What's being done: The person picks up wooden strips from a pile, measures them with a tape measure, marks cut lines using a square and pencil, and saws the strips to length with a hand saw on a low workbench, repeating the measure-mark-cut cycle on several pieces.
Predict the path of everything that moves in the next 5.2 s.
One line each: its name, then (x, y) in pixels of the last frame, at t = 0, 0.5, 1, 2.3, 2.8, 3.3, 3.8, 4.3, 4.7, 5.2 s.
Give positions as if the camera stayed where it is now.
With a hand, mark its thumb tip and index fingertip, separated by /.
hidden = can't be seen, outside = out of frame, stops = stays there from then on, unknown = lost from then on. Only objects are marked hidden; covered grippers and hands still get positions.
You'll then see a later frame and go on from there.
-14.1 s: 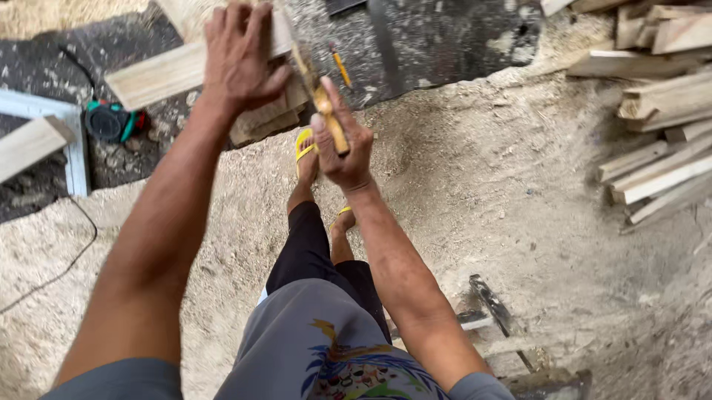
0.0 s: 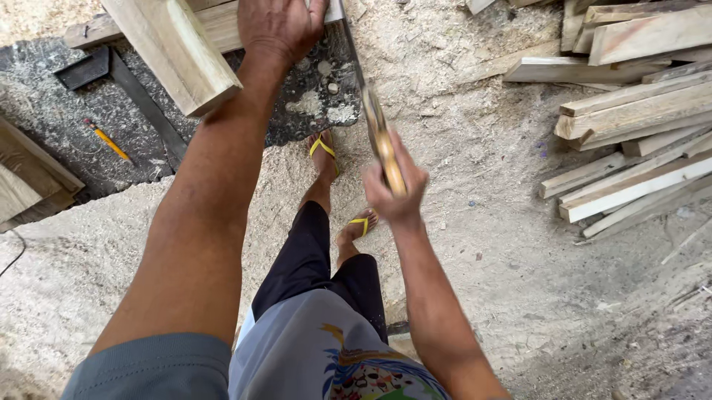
hand saw with wooden handle: (363, 89) (373, 131) (377, 110) outside outside outside stops
short pale wooden strip: hidden hidden (229, 33) (61, 283) (13, 189) outside stops
yellow pencil: (109, 141) (109, 141) (109, 141) (109, 141) (109, 141) (109, 141) (98, 131) outside (73, 163) (88, 167)
right hand: (374, 154)/(389, 113) (387, 204)/(403, 168) (379, 179)/(401, 140) (171, 292)/(115, 304) outside (63, 79)/(68, 67) (105, 110)/(116, 116) outside (72, 156)/(76, 144) (77, 141)/(89, 134)

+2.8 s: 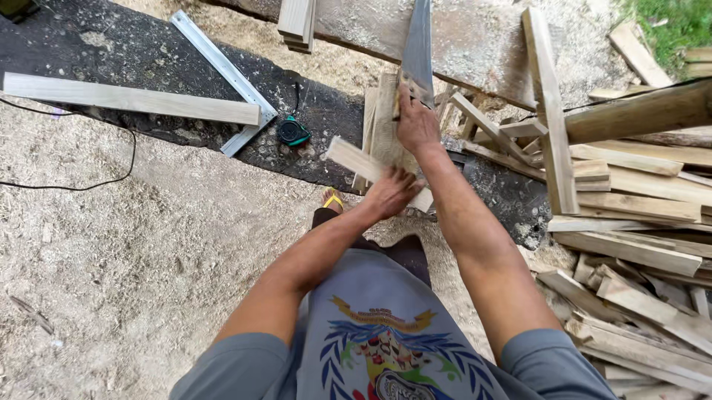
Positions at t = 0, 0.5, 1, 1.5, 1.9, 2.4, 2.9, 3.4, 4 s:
hand saw with wooden handle: (417, 61) (401, 86) stops
teal and black tape measure: (293, 132) (293, 132) (302, 129) (374, 167) (330, 138) (310, 122) (313, 125) (328, 130) (329, 133)
yellow pencil: (432, 183) (432, 183) (435, 178) (392, 163) (446, 188) (447, 193) (449, 194) (359, 149) (360, 154)
left hand: (406, 198)/(423, 180) (322, 135)/(327, 118) (313, 130)/(300, 105) (382, 174)/(372, 162) (347, 155)/(324, 138) (321, 133)/(305, 120) (328, 138)/(309, 118) (341, 143)/(324, 125) (339, 146)/(325, 128)
right hand: (397, 114)/(402, 75) (455, 155)/(458, 152) (438, 171)/(436, 176) (391, 167)/(392, 163) (427, 181)/(432, 178) (437, 178)/(442, 178) (444, 175)/(442, 187) (349, 144)/(353, 144) (349, 149)/(355, 150)

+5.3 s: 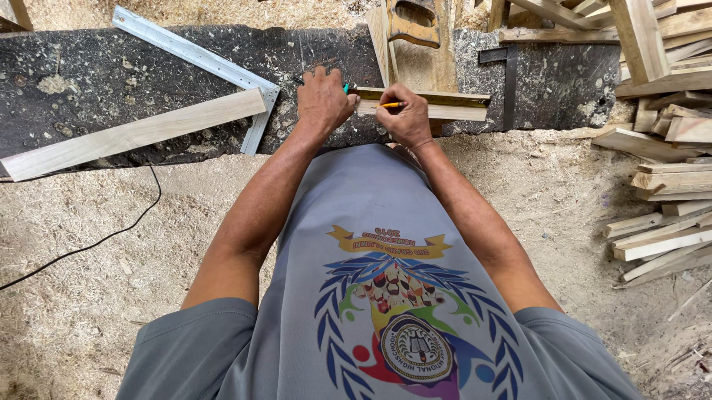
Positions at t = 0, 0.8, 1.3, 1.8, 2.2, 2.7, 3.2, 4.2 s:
short pale wooden strip: (427, 108) (437, 98) (431, 96) (426, 88) (416, 86) stops
teal and black tape measure: (343, 89) (305, 91) (298, 103) stops
yellow pencil: (390, 104) hidden hidden hidden hidden hidden hidden (480, 124)
small dark try square: (511, 76) (511, 76) (511, 76) (511, 76) (503, 77) (486, 79) (472, 88) (474, 69)
left hand: (359, 99)/(337, 86) (327, 86)/(299, 80) (417, 111)/(422, 71) (432, 85)/(426, 87) (423, 100)/(428, 68) (462, 81)/(476, 42) (451, 135)/(457, 88) (443, 130)/(471, 71)
right hand: (379, 102)/(383, 103) (424, 102)/(447, 98) (450, 96)/(444, 112) (500, 107)/(523, 99) (486, 113)/(492, 110) (512, 77)/(511, 80) (451, 115)/(445, 128) (492, 109)/(474, 117)

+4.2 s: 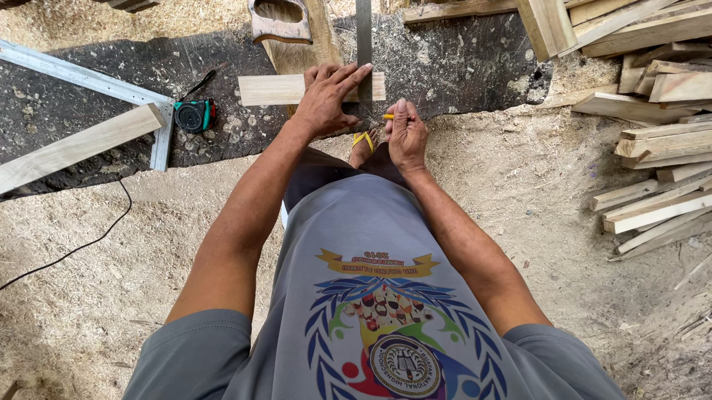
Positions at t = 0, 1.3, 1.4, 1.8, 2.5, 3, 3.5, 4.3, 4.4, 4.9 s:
yellow pencil: (390, 117) (383, 105) (382, 98) (384, 93) (376, 108) (298, 130) (243, 110) (243, 110) (243, 108) hidden
small dark try square: (364, 61) (364, 62) (364, 62) (364, 63) (361, 69) (232, 102) (216, 89) (210, 85) (210, 85) (191, 83)
left hand: (357, 125)/(371, 61) (353, 125)/(371, 62) (353, 125)/(371, 62) (352, 124)/(372, 61) (349, 117)/(353, 92) (265, 144)/(254, 128) (251, 129)/(230, 102) (228, 121)/(222, 113) (213, 127)/(210, 118) (217, 113)/(210, 102)
right hand: (398, 100)/(386, 108) (376, 102)/(376, 85) (376, 96)/(376, 78) (375, 90)/(375, 75) (375, 125)/(373, 112) (302, 154)/(293, 135) (247, 121)/(240, 96) (240, 94)/(240, 94) (237, 123)/(235, 115) (238, 111)/(245, 89)

